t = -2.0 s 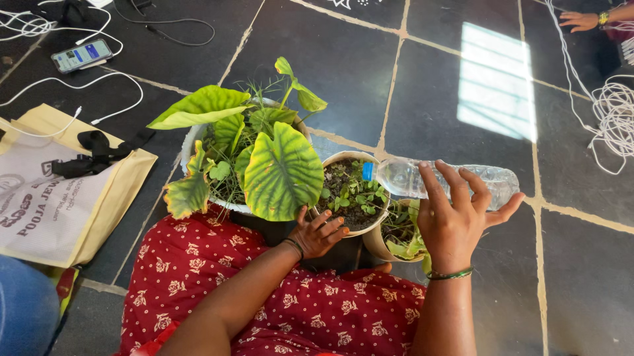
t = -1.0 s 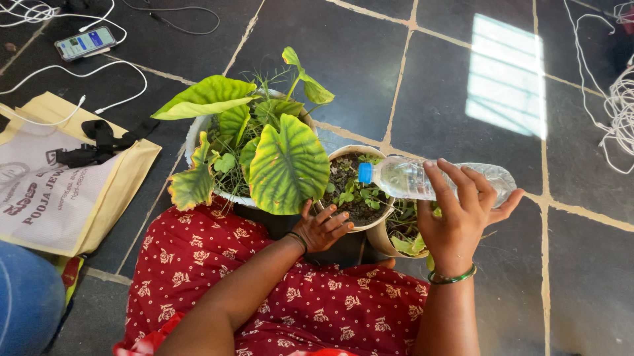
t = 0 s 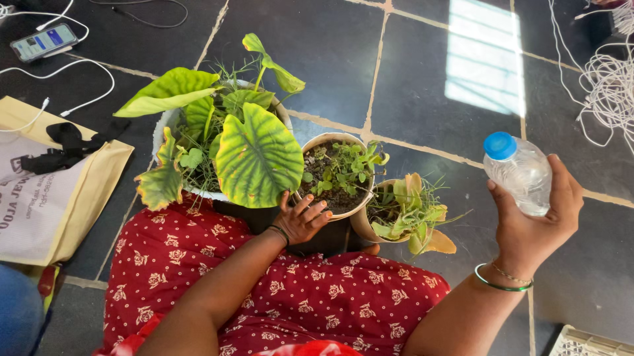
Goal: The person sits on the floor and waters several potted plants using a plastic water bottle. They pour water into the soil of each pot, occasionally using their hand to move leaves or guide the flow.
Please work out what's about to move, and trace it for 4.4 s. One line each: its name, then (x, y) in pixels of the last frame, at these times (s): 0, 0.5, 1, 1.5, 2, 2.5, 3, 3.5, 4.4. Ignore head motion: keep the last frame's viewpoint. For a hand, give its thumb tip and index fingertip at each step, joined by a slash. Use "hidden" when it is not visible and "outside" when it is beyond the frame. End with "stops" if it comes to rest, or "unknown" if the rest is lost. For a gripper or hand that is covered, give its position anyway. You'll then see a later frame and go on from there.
clear plastic water bottle with blue cap: (520, 175) (522, 176) (535, 179) (534, 180) (535, 180) (534, 178) (536, 178) (543, 180) (554, 183)
right hand: (490, 189)/(544, 166) (496, 190)/(540, 169) (506, 183)/(539, 169) (508, 187)/(533, 170) (509, 186)/(528, 171) (511, 191)/(525, 170) (514, 192)/(525, 170) (521, 193)/(529, 176) (534, 197)/(540, 175)

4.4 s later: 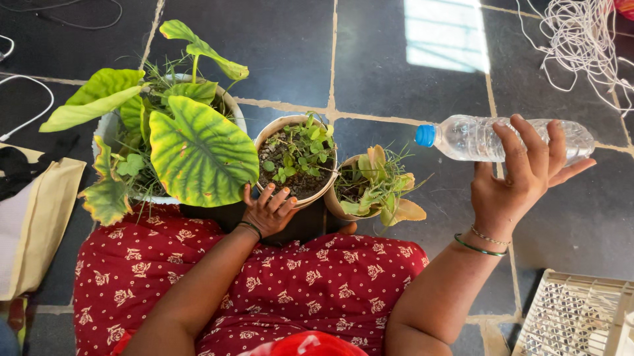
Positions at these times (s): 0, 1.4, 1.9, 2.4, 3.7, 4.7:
clear plastic water bottle with blue cap: (505, 140) (494, 136) (488, 134) (484, 133) (432, 136) (426, 117)
right hand: (489, 157)/(490, 133) (481, 156)/(475, 135) (473, 151)/(468, 133) (471, 152)/(464, 133) (413, 145)/(425, 124) (412, 135)/(404, 112)

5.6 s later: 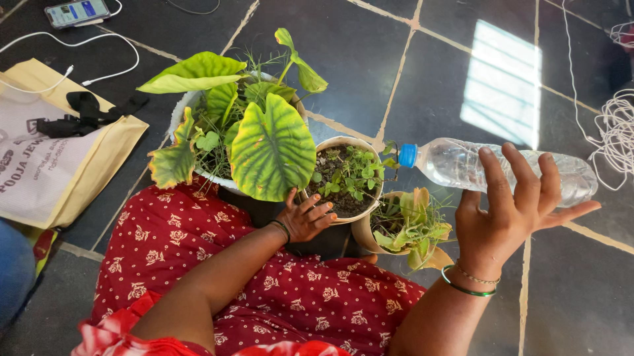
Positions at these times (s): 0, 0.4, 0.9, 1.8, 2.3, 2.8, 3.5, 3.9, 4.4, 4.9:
left hand: (328, 225)/(334, 216) (328, 224)/(334, 216) (328, 224)/(334, 217) (329, 223)/(334, 216) (329, 223)/(334, 215) (329, 221)/(334, 215) (331, 238)/(334, 213) (364, 190)/(357, 169) (367, 176)/(370, 168) (354, 170)/(356, 165)
right hand: (488, 191)/(474, 170) (487, 183)/(476, 164) (487, 186)/(478, 168) (492, 187)/(482, 169) (495, 188)/(481, 170) (496, 189)/(482, 169) (491, 187)/(481, 169) (481, 193)/(471, 165) (476, 183)/(472, 164) (479, 194)/(467, 168)

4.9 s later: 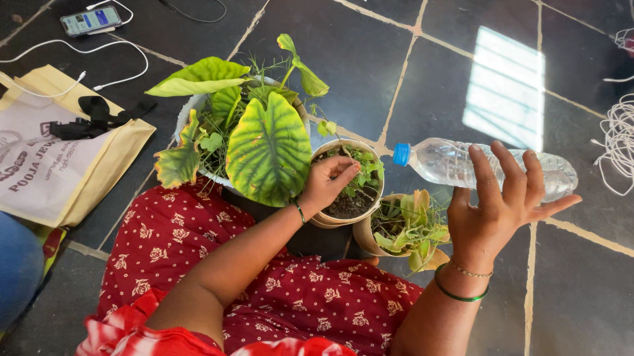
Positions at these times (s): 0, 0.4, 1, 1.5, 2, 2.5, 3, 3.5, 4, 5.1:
clear plastic water bottle with blue cap: (486, 168) (471, 168) (463, 171) (472, 171) (473, 169) (461, 166) (452, 164) (450, 165) (454, 166) (522, 199)
left hand: (355, 170)/(357, 165) (354, 172)/(352, 167) (361, 183)/(356, 180) (363, 191)/(366, 171) (365, 187)/(363, 181) (360, 182)/(356, 175) (359, 181)/(355, 175) (359, 182)/(355, 175) (360, 182)/(355, 174) (367, 189)/(360, 189)
right hand: (479, 192)/(465, 166) (463, 184)/(447, 164) (455, 185)/(439, 163) (463, 191)/(450, 164) (465, 191)/(450, 160) (458, 184)/(436, 159) (453, 183)/(424, 158) (450, 179)/(421, 157) (453, 186)/(429, 156) (493, 211)/(513, 177)

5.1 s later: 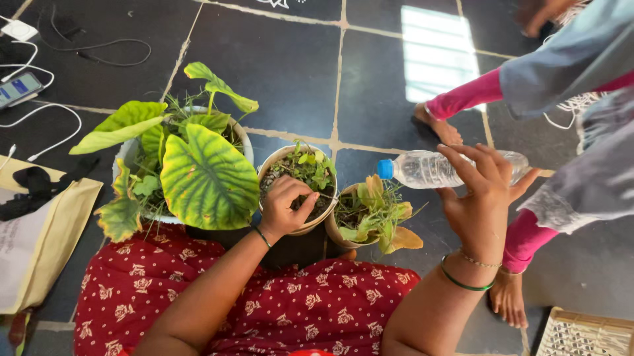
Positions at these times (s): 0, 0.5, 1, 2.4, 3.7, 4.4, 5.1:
clear plastic water bottle with blue cap: (455, 169) (472, 180) (484, 187) (477, 187) (471, 184) (468, 179) (472, 178)
left hand: (316, 194)/(309, 196) (383, 228)/(381, 210) (379, 214)/(380, 200) (355, 228)/(363, 219) (358, 226)/(365, 223) (357, 223)/(359, 221) (355, 225)/(361, 221)
right hand: (434, 187)/(440, 150) (451, 196)/(451, 160) (465, 212)/(471, 179) (454, 207)/(458, 172) (445, 200)/(446, 167) (465, 212)/(456, 178) (470, 211)/(466, 176)

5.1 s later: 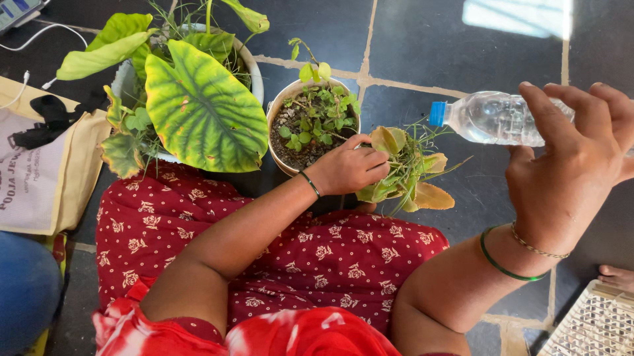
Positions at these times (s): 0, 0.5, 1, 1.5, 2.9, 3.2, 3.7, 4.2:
clear plastic water bottle with blue cap: (535, 121) (537, 119) (542, 120) (532, 125) (468, 88) (440, 80) (312, 36) (267, 25)
left hand: (375, 172)/(383, 169) (374, 174)/(382, 170) (375, 175)/(380, 170) (375, 176)/(386, 167) (172, 117)/(147, 97) (195, 121)/(167, 89) (243, 131)/(260, 110) (263, 145)/(256, 112)
right hand: (523, 163)/(528, 118) (527, 163)/(525, 117) (516, 158)/(524, 113) (495, 146)/(529, 97) (437, 117)/(490, 68) (401, 108)/(468, 50) (314, 77)/(310, 0) (279, 62)/(247, 8)

